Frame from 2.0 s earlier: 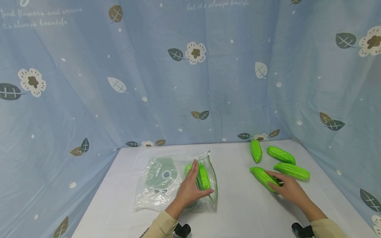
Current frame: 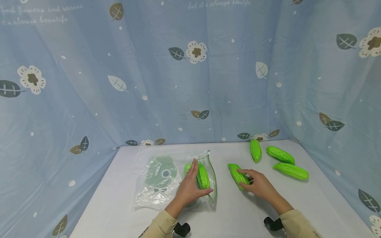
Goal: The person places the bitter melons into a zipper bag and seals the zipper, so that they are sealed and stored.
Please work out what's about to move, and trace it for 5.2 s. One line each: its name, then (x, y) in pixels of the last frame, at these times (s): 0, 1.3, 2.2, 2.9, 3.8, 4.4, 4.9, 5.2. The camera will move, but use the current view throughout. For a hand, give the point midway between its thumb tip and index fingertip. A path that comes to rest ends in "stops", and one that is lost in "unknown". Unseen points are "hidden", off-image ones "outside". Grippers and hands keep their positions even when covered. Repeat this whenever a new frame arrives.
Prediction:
green bitter melon: (239, 177) (237, 177) (231, 177) (224, 179) (216, 178) (214, 177) stops
right hand: (238, 179) (237, 178) (231, 180) (224, 183) (216, 179) (215, 177) stops

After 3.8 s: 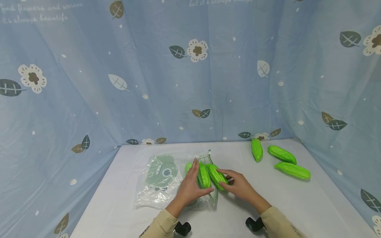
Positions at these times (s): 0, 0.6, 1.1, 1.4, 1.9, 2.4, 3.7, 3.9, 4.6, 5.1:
green bitter melon: (217, 177) (215, 176) (214, 175) (213, 175) (210, 177) (209, 177) (204, 178) stops
right hand: (216, 178) (216, 176) (215, 176) (214, 176) (211, 177) (208, 176) (203, 178) (204, 178) (215, 177) (223, 176)

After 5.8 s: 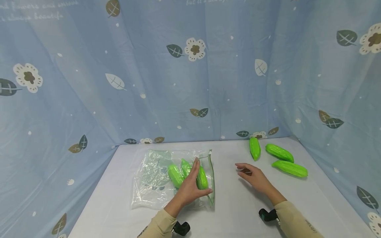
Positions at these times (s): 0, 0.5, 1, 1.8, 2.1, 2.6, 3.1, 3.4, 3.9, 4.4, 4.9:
green bitter melon: (255, 148) (255, 148) (255, 148) (254, 148) (255, 148) (254, 152) (250, 161) (247, 166) (241, 174) (235, 181) (235, 181)
right hand: (237, 170) (248, 163) (255, 157) (256, 149) (254, 148) (253, 151) (249, 160) (246, 166) (240, 175) (234, 183) (233, 183)

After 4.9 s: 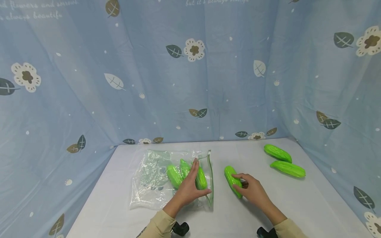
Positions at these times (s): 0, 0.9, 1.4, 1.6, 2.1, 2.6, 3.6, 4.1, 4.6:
green bitter melon: (233, 181) (232, 180) (225, 181) (223, 181) (216, 180) (213, 179) (209, 178) (206, 178) (202, 178)
right hand: (232, 183) (231, 182) (225, 183) (222, 183) (216, 182) (212, 180) (209, 177) (205, 177) (201, 177)

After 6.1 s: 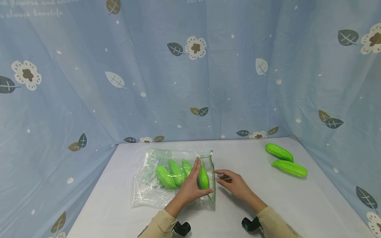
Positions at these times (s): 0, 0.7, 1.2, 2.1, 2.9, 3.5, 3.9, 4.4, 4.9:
green bitter melon: (290, 168) (290, 168) (290, 168) (290, 168) (290, 168) (290, 169) (289, 168) (287, 168) (279, 170)
right hand: (215, 178) (232, 178) (244, 178) (263, 178) (282, 173) (292, 169) (290, 169) (290, 171) (281, 173)

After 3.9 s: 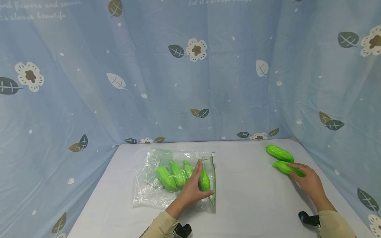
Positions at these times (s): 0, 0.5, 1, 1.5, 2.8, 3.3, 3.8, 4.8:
green bitter melon: (289, 169) (288, 170) (279, 171) (265, 173) (244, 179) (239, 180) (234, 181) (234, 181)
right hand: (291, 171) (291, 173) (282, 174) (266, 175) (245, 179) (240, 181) (235, 182) (235, 182)

